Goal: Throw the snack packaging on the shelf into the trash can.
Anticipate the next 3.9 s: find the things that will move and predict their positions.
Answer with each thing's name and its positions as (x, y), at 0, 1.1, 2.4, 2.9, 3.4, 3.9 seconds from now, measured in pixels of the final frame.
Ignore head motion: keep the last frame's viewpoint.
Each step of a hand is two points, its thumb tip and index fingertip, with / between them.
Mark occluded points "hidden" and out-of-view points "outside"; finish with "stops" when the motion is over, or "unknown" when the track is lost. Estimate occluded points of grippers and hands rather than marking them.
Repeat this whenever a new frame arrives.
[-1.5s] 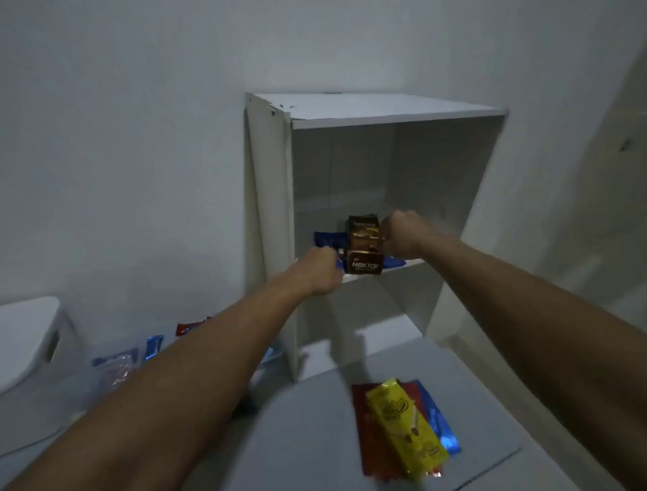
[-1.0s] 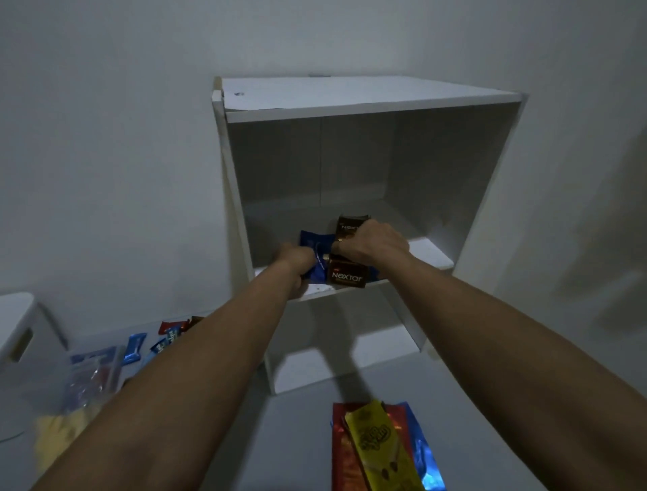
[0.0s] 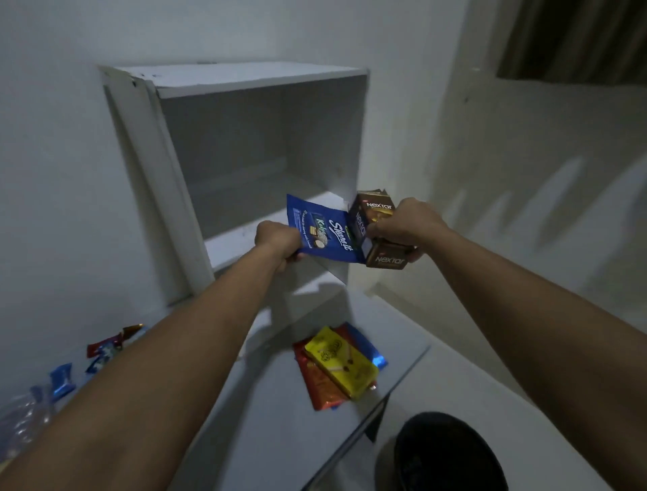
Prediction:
blue Kalpa snack pouch: (326, 232) (450, 448) outside stops
brown Nextar box: (380, 230) (516, 479) outside stops
left hand: (298, 244)/(302, 236) (446, 442)/(445, 440) (404, 378)/(394, 382) (324, 388)/(321, 391) (323, 384)/(321, 377) (333, 377)/(327, 365)
right hand: (365, 230)/(389, 221) (503, 481)/(532, 486) (439, 386)/(456, 378) (360, 400)/(372, 364) (348, 399)/(361, 360) (362, 387)/(375, 356)

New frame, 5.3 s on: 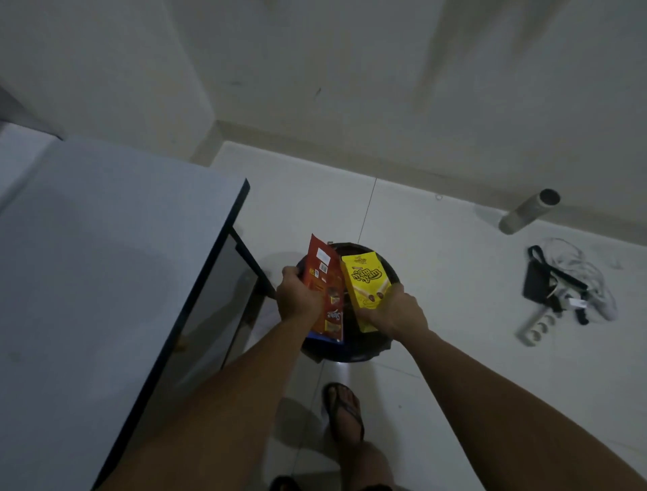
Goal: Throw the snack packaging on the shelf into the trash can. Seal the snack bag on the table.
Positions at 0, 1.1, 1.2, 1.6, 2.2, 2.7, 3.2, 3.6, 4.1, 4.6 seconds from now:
yellow snack box: (368, 288) (336, 334) (336, 334) (336, 334) (336, 334) hidden hidden hidden hidden hidden
red and blue foil pouches: (325, 291) (346, 326) (346, 326) (346, 326) (346, 326) hidden hidden hidden hidden hidden
left hand: (323, 282)/(301, 272) (236, 260)/(199, 231) (182, 271)/(149, 234) outside unknown
right hand: (353, 308)/(389, 292) (269, 241)/(297, 190) (224, 244)/(259, 186) outside unknown

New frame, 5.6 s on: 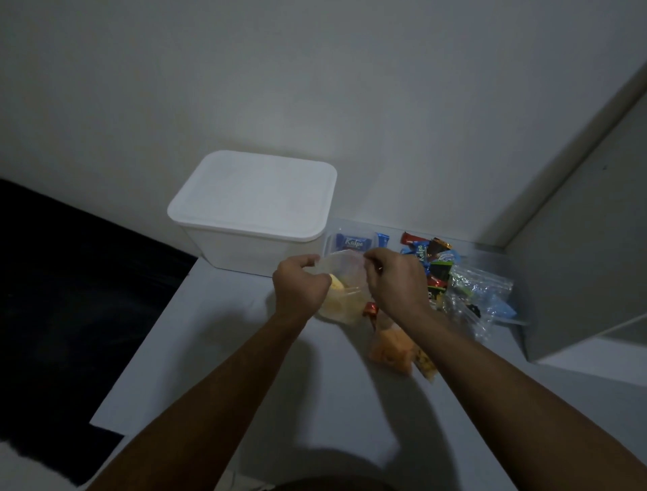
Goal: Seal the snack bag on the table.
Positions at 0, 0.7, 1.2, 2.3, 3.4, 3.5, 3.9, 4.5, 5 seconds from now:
zip bag of yellow snack sticks: (342, 292) (337, 304) (344, 304) (344, 310) (345, 313) stops
left hand: (323, 276)/(314, 256) (310, 274)/(310, 271) (313, 278)/(316, 277) (343, 284)/(344, 280) (341, 281)/(343, 276) (341, 279)/(344, 275) (340, 279)/(343, 277) (332, 281)/(333, 276) (336, 281)/(336, 278)
right hand: (366, 256)/(361, 250) (367, 286)/(361, 275) (373, 278)/(364, 270) (365, 283)/(359, 260) (356, 284)/(354, 261) (357, 284)/(355, 261) (358, 282)/(356, 260) (361, 285)/(358, 268) (355, 283)/(353, 272)

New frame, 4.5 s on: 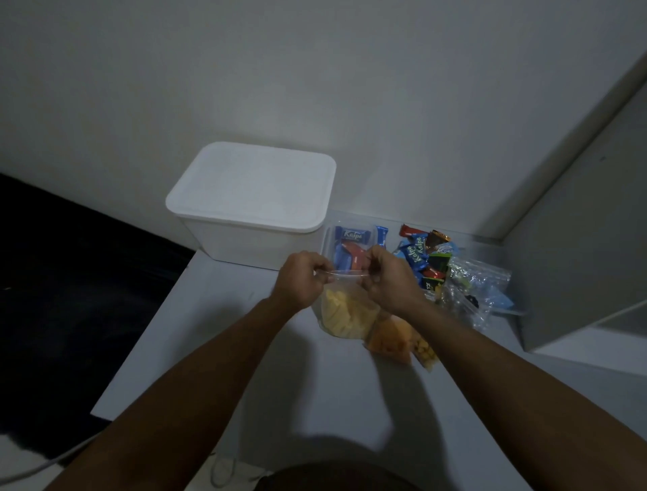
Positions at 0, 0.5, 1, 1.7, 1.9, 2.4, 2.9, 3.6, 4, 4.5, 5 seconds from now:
left hand: (331, 275)/(332, 270) (335, 275)/(336, 272) (331, 273)/(334, 271) (340, 280)/(342, 271) (340, 276)/(338, 274) (338, 279)/(340, 274) (340, 276)/(341, 270) (345, 276)/(348, 272) (351, 281)/(352, 273) (349, 280)/(350, 271) (342, 280)/(338, 273)
right hand: (361, 279)/(357, 262) (354, 277)/(353, 266) (347, 276)/(344, 255) (360, 277)/(356, 244) (356, 278)/(353, 243) (358, 278)/(354, 250) (370, 280)/(365, 265) (364, 280)/(366, 280) (364, 283)/(365, 283) stops

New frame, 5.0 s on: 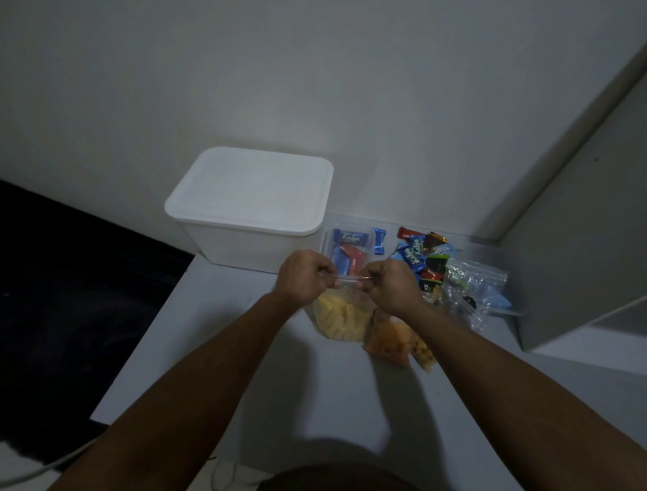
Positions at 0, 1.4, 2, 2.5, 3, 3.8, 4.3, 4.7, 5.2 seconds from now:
zip bag of yellow snack sticks: (343, 311) (333, 301) (332, 296) (315, 304) (308, 296) (298, 281) (297, 275) stops
left hand: (340, 282)/(336, 276) (325, 250)/(317, 271) (322, 273)/(322, 276) (302, 277)/(311, 284) (287, 275)/(287, 270) (270, 255)/(271, 254) (273, 258)/(252, 251) (356, 288)/(355, 290) (395, 309)/(403, 299)
right hand: (358, 284)/(359, 285) (356, 275)/(355, 268) (347, 276)/(348, 285) (338, 272)/(335, 279) (329, 261)/(328, 268) (335, 251)/(325, 244) (343, 250)/(350, 236) (410, 278)/(410, 274) (436, 304)/(432, 286)

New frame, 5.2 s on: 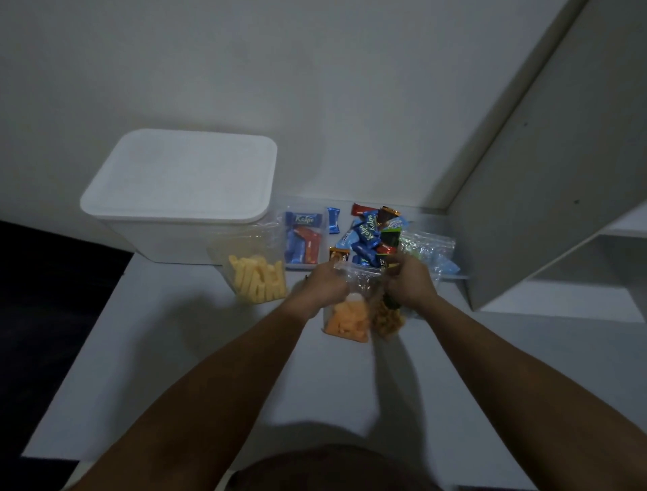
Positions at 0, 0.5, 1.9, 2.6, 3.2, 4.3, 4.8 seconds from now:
zip bag of orange snacks: (351, 307) (330, 291) (309, 281) (316, 279) (316, 281) stops
left hand: (351, 289)/(357, 278) (323, 276)/(321, 263) (289, 265)/(290, 252) (300, 258)/(300, 244) (315, 262)/(316, 239) (307, 260)/(310, 239) (310, 259)/(310, 236)
right hand: (390, 279)/(385, 261) (366, 272)/(361, 250) (340, 264)/(335, 251) (340, 257)/(340, 235) (339, 257)/(340, 241) (331, 259)/(338, 238) (328, 259)/(332, 234)

